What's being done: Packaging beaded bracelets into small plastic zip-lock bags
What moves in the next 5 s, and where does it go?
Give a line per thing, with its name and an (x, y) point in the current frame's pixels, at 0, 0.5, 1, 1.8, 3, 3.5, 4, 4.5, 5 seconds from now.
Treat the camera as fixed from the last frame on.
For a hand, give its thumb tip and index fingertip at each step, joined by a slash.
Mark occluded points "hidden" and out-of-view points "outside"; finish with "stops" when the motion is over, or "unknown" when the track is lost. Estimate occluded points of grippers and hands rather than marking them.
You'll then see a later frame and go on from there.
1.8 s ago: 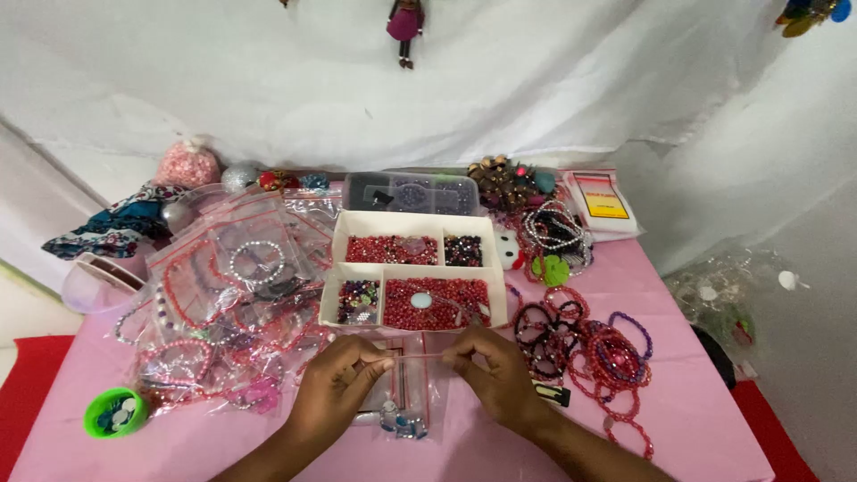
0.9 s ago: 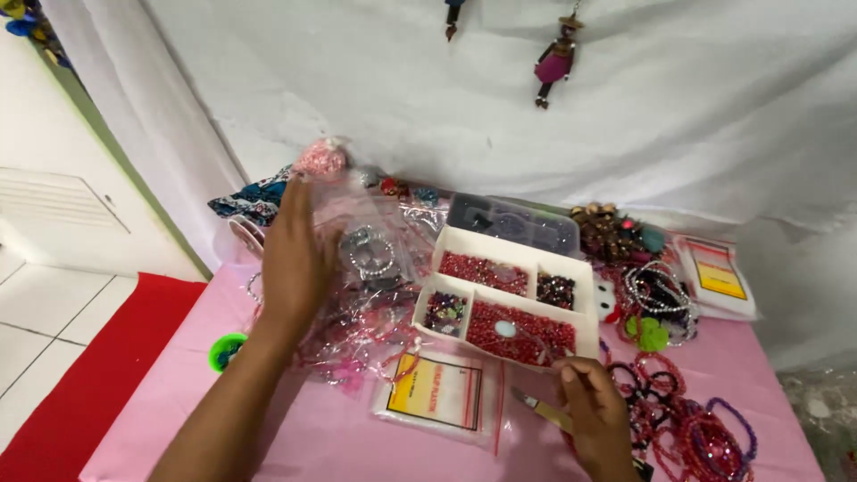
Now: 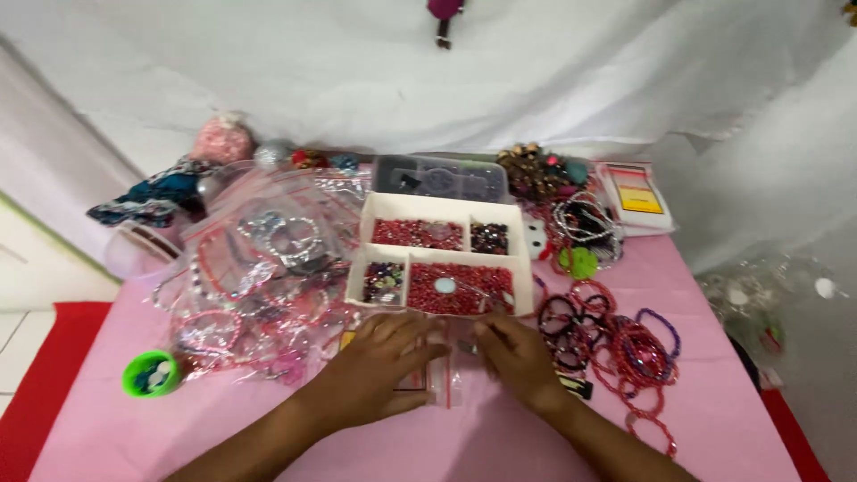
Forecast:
small clear zip-lock bag: hidden hidden hidden (512, 332) (443, 367) (444, 356) (445, 366) (437, 346) (436, 329)
left hand: (436, 399)/(443, 353) (428, 388)/(435, 327) (428, 406)/(439, 334) (430, 409)/(437, 337) (458, 418)/(430, 392) (424, 360)/(422, 368) (438, 393)/(424, 390) (442, 397)/(442, 381) (404, 336)/(401, 296)
right hand: (478, 328)/(467, 336) (463, 365)/(442, 351) (442, 389)/(431, 379) (530, 316)/(527, 304) (445, 399)/(460, 400) (471, 351)/(478, 351) (447, 382)/(448, 382) (474, 373)/(447, 350) (459, 366)/(458, 328)

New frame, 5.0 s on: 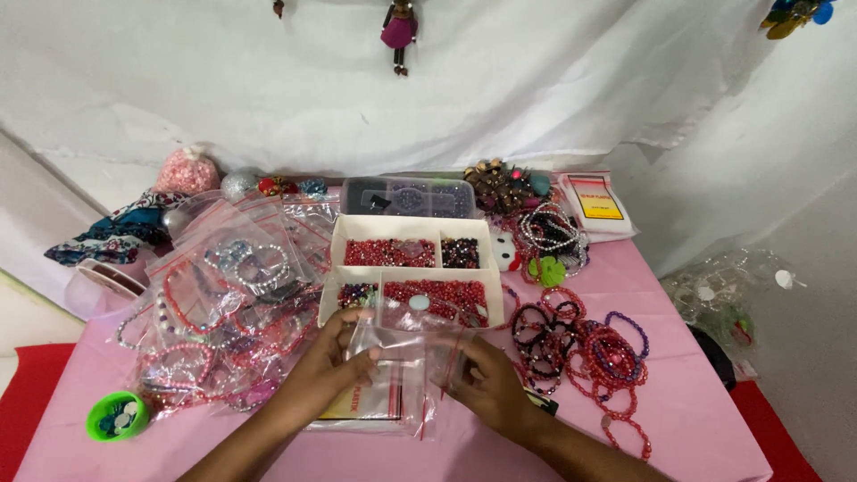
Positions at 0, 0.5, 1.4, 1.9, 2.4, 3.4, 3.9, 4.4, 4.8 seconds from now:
small clear zip-lock bag: (408, 345) (405, 348) (404, 384) (396, 385) (396, 387) (399, 383) (403, 384) (412, 379) (411, 395)
black bracelet with pink bead: hidden hidden hidden hidden hidden (593, 333) (619, 310) (507, 350) (448, 358)
bunch of red and purple bracelets: (611, 355) (611, 355) (611, 355) (594, 343) (598, 341) (577, 353) (592, 343) stops
left hand: (377, 355)/(373, 315) (365, 341)/(361, 313) (381, 389)/(383, 379) (376, 391)/(379, 384) (372, 393)/(377, 384) (378, 392)/(380, 380) (383, 393)/(385, 381) (397, 388)/(402, 356) (400, 379)/(408, 349)
right hand: (433, 380)/(429, 342) (425, 391)/(426, 328) (607, 295)/(593, 282) (581, 347)/(578, 323) (602, 323)/(622, 330) (596, 336)/(596, 332) (628, 307)/(617, 314) (518, 340)/(513, 349) (463, 333)/(462, 355)

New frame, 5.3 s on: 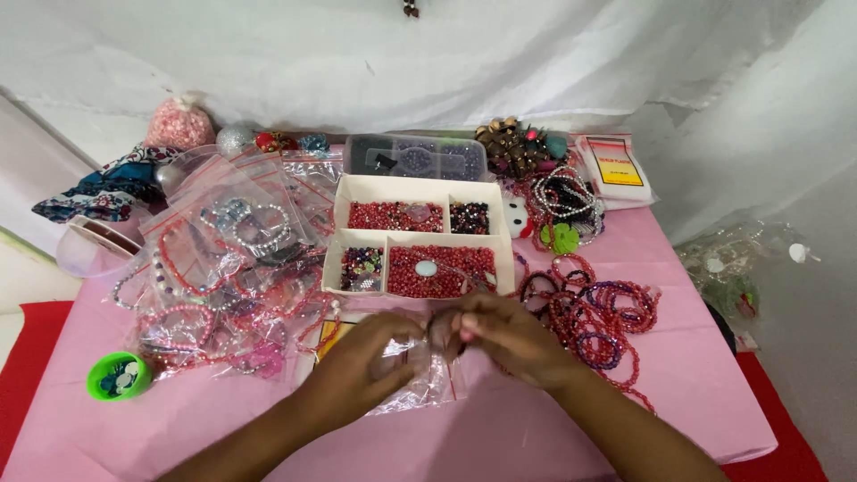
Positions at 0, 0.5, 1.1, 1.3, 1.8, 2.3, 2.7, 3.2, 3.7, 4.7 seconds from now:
small clear zip-lock bag: (412, 364) (418, 375) (408, 392) (408, 387) (409, 381) (406, 386) (402, 380) (402, 383) (408, 375) (435, 391)
black bracelet with pink bead: (447, 331) (468, 301) (452, 332) (442, 329) (446, 335) (427, 342) (424, 333) (418, 345) (416, 355) (445, 413)
left hand: (420, 370)/(419, 336) (418, 371)/(425, 362) (426, 384)/(422, 371) (424, 369)/(433, 351) (419, 360)/(432, 343) (418, 356)/(429, 334) (411, 349)/(422, 311) (410, 348)/(423, 309) (406, 342)/(417, 305) (405, 345)/(401, 354)
right hand: (465, 321)/(462, 334) (485, 293)/(471, 289) (469, 315)/(455, 315) (457, 323)/(437, 310) (459, 315)/(443, 307) (440, 334)/(437, 313) (448, 326)/(433, 301) (446, 329)/(426, 314) (442, 332)/(429, 319) (436, 343)/(438, 344)

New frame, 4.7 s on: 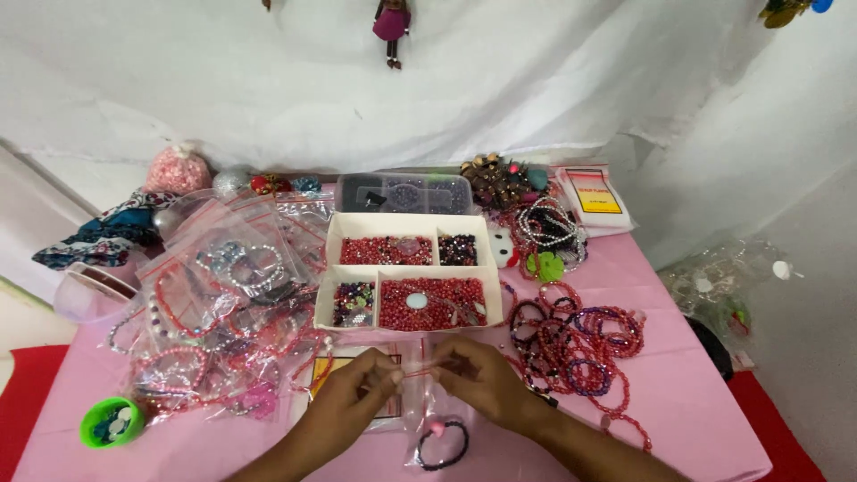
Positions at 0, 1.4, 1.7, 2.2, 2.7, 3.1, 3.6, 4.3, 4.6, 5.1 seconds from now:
small clear zip-lock bag: (431, 420) (410, 402) (402, 393) (331, 295) (244, 229) stops
black bracelet with pink bead: (442, 443) (413, 430) (403, 423) (346, 304) (261, 224) stops
left hand: (400, 375)/(396, 384) (391, 359)/(388, 352) (380, 351)/(379, 340) (296, 317)/(304, 316) (224, 259)/(188, 221) (274, 282)/(248, 244) (415, 438)/(422, 366) (406, 438)/(417, 352) stops
right hand: (430, 372)/(432, 373) (438, 365)/(435, 357) (442, 356)/(442, 356) (460, 343)/(457, 333) (454, 344)/(448, 348) (450, 347)/(448, 357) (459, 330)/(466, 350) (424, 404)/(408, 396) (411, 397)/(400, 387) (433, 377)/(428, 373)

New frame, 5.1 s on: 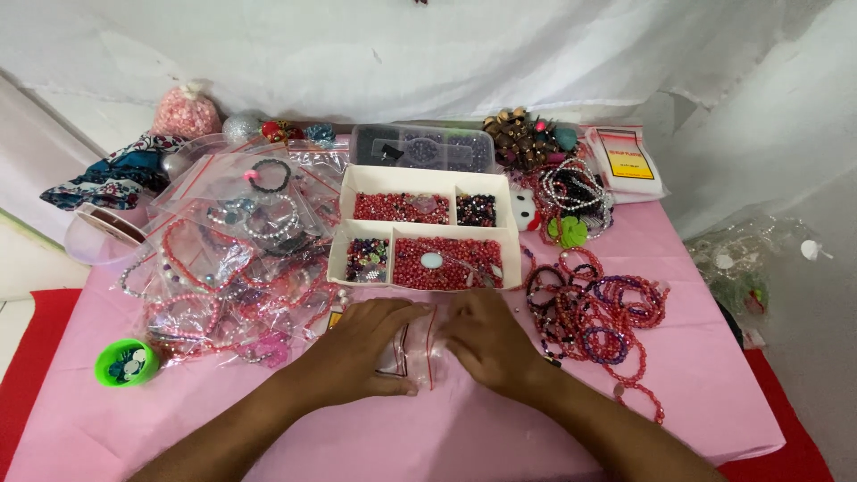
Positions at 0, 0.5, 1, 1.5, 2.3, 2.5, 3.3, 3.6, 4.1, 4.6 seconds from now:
small clear zip-lock bag: (439, 335) (469, 302) (424, 298) (432, 337) (412, 322) (407, 327) (391, 353) (396, 383) (404, 353) (409, 348)
bunch of red and purple bracelets: (612, 313) (612, 313) (612, 313) (612, 313) (612, 313) (612, 313) (612, 313) (612, 313) (584, 309) (612, 309)
left hand: (414, 393)/(426, 313) (424, 396)/(433, 309) (388, 306)/(391, 308) (441, 390)/(431, 357) (417, 351)/(412, 355) (421, 358)/(422, 347) (384, 337)/(384, 291) (406, 372)/(412, 368) (387, 357)/(389, 352) (389, 355)/(387, 354)
right hand: (443, 340)/(438, 337) (487, 288)/(486, 289) (473, 299)/(468, 303) (433, 368)/(444, 368) (452, 341)/(427, 348) (458, 342)/(429, 309) (424, 402)/(417, 348) (449, 339)/(437, 341) (578, 356)/(563, 281) (623, 296)/(620, 286)

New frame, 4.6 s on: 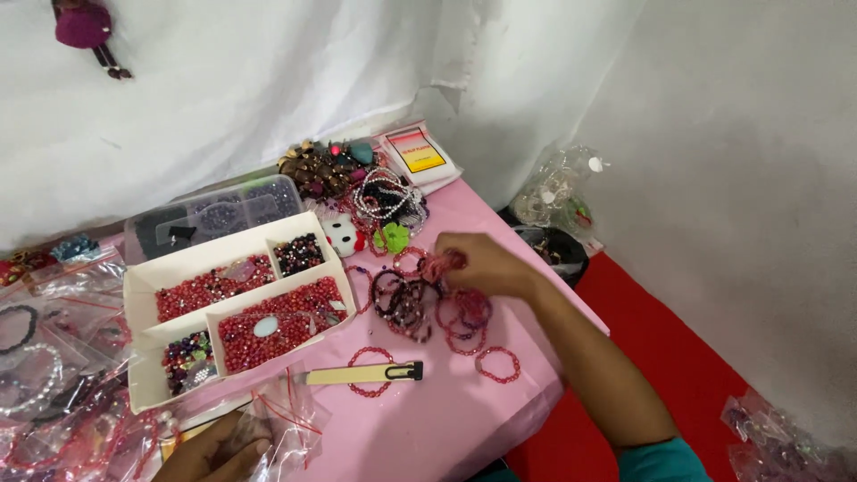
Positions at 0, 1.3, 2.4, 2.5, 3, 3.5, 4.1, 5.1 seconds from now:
small clear zip-lock bag: (279, 428) (270, 418) (238, 474) stops
red bracelet with purple beads: hidden (459, 239) (230, 395) (230, 393) (266, 396) (259, 411) (237, 416) (238, 418)
cream utility knife: (362, 375) (362, 375) (375, 356) (370, 331) (335, 377) (310, 363) (302, 409) (298, 415)
left hand: (267, 443)/(268, 442) (239, 425)/(236, 389) (237, 426)/(241, 417) (236, 426)/(243, 422) (282, 433)/(279, 414) (279, 425)/(285, 418) (258, 429)/(263, 421) (257, 432)/(261, 427)
right hand: (450, 280)/(445, 272) (474, 218)/(468, 224) (383, 373)/(386, 364) (380, 353)/(381, 347) (299, 392)/(299, 392) (316, 375)/(292, 360) (300, 419)/(286, 407) (299, 420)/(283, 407)

